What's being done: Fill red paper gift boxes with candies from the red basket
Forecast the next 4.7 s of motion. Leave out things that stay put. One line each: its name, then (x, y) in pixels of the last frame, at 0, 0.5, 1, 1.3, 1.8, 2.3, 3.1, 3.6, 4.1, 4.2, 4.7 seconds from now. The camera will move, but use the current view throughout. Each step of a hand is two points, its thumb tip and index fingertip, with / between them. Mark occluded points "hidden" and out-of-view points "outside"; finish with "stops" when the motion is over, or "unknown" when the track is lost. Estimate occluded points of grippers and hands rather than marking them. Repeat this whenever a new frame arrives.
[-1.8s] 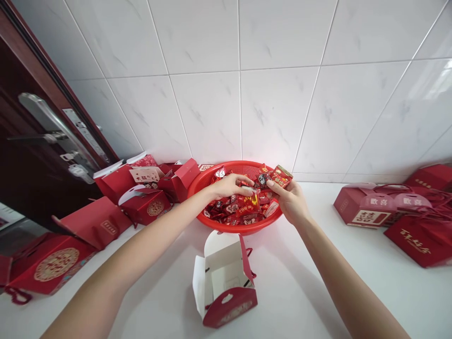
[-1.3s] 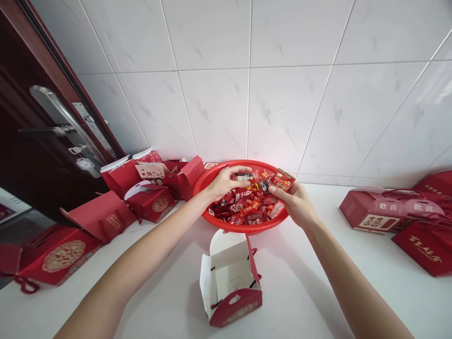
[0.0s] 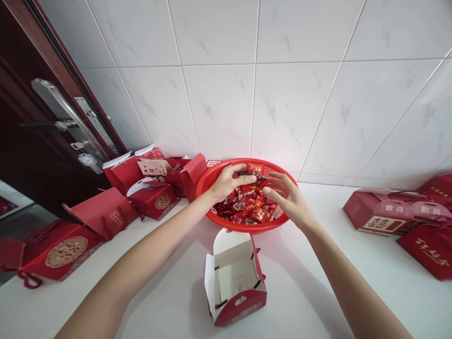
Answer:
bunch of red wrapped candies: (260, 174) (268, 175) (276, 175) (279, 174) (278, 176) (280, 178) (285, 177) stops
left hand: (259, 179)/(258, 173) (271, 184)/(271, 175) (280, 180)/(280, 177) (278, 178)/(279, 174) (278, 180)/(277, 178) (278, 173)/(279, 169) (247, 188)/(250, 188) unknown
right hand: (262, 189)/(265, 175) (270, 180)/(271, 179) (276, 179)/(280, 178) (279, 177)/(281, 179) (277, 179)/(277, 174) (280, 179)/(281, 177) (289, 175)/(291, 175) stops

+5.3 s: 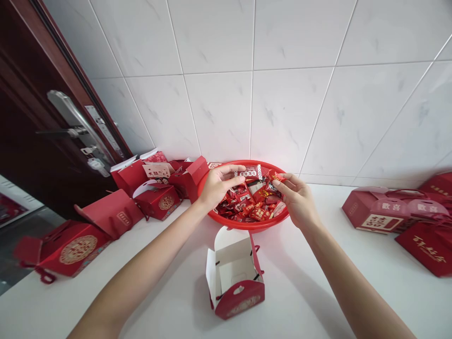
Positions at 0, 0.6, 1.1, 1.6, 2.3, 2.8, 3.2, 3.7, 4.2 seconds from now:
red gift box with cord handles: (237, 276) (237, 276) (237, 276) (237, 276) (237, 276) (237, 276) (245, 293) (247, 299) (249, 297)
bunch of red wrapped candies: (275, 182) (261, 190) (251, 198) (245, 210) (266, 270) (298, 301) (298, 307) (297, 316) outside
bunch of red, white and gold wrapped candies: (249, 174) (238, 187) (227, 197) (221, 209) (221, 235) (237, 273) (245, 285) (243, 302) (245, 308)
left hand: (247, 178)/(245, 170) (242, 191)/(236, 181) (243, 199)/(239, 186) (232, 207)/(234, 180) (227, 230)/(235, 210) (249, 268)/(254, 269) (250, 287)/(262, 279) (229, 290)/(244, 305) (228, 306)/(235, 313)
right hand: (274, 180)/(276, 179) (261, 190)/(264, 187) (252, 200)/(252, 193) (246, 211)/(246, 202) (260, 283)/(253, 275) (302, 313)/(297, 328) (303, 320)/(298, 338) (304, 325)/outside (302, 334)/outside

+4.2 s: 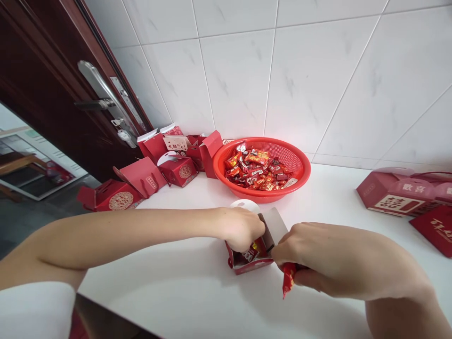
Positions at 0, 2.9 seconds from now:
red gift box with cord handles: (254, 247) (260, 268)
bunch of red wrapped candies: (289, 275) (259, 245)
left hand: (237, 248)/(243, 254) outside/(216, 312)
right hand: (297, 271)/(292, 287) (268, 243)/(263, 249)

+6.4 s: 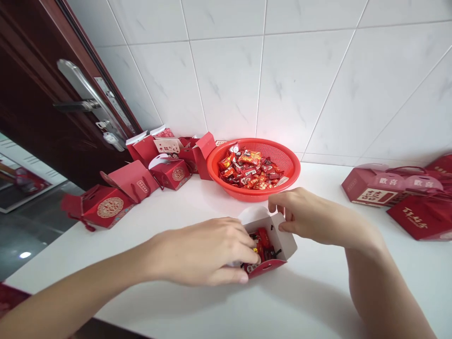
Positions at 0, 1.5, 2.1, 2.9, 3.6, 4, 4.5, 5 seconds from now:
red gift box with cord handles: (264, 247) (253, 246) (259, 242) stops
left hand: (254, 285)/(248, 279) (248, 228)/(252, 225) (261, 246)/(260, 229) (268, 246)/(266, 238) (271, 248)/(264, 248) stops
right hand: (288, 222)/(274, 217) (274, 246)/(270, 231) (282, 238)/(277, 226) (277, 235)/(273, 230) (268, 230)/(266, 235) stops

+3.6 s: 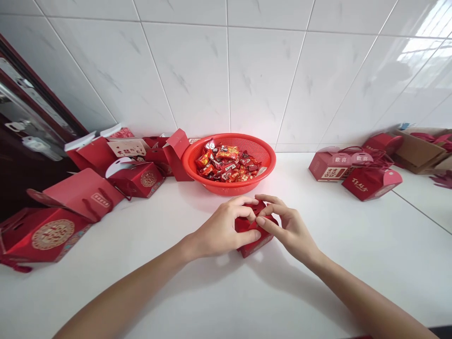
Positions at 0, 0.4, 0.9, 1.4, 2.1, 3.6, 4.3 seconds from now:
red gift box with cord handles: (254, 231) (254, 231) (252, 231) (252, 231) (252, 230) (248, 219) (249, 224)
left hand: (261, 233)/(254, 235) (260, 230)/(253, 231) (260, 229)/(254, 232) (262, 229)/(255, 232) (263, 229)/(257, 230) (255, 219)/(245, 194) (236, 200)/(239, 189)
right hand: (256, 217)/(255, 222) (259, 219)/(256, 222) (258, 219)/(257, 222) (257, 217)/(257, 222) (258, 217)/(258, 222) (264, 214)/(268, 216) (278, 186)/(274, 175)

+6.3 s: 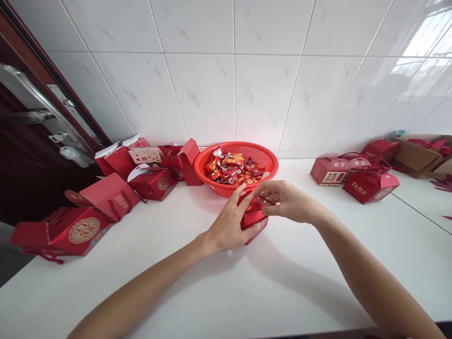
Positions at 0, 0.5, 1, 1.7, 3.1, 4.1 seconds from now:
red gift box with cord handles: (253, 218) (264, 215) (306, 200) (353, 184) stops
red gift box with gold emblem: (71, 232) (71, 232) (71, 232) (71, 232) hidden (242, 224)
left hand: (263, 223)/(259, 196) (268, 231)/(256, 186) (258, 223)/(261, 203) (256, 223)/(263, 208) unknown
right hand: (262, 212)/(256, 203) (279, 188)/(278, 179) unknown

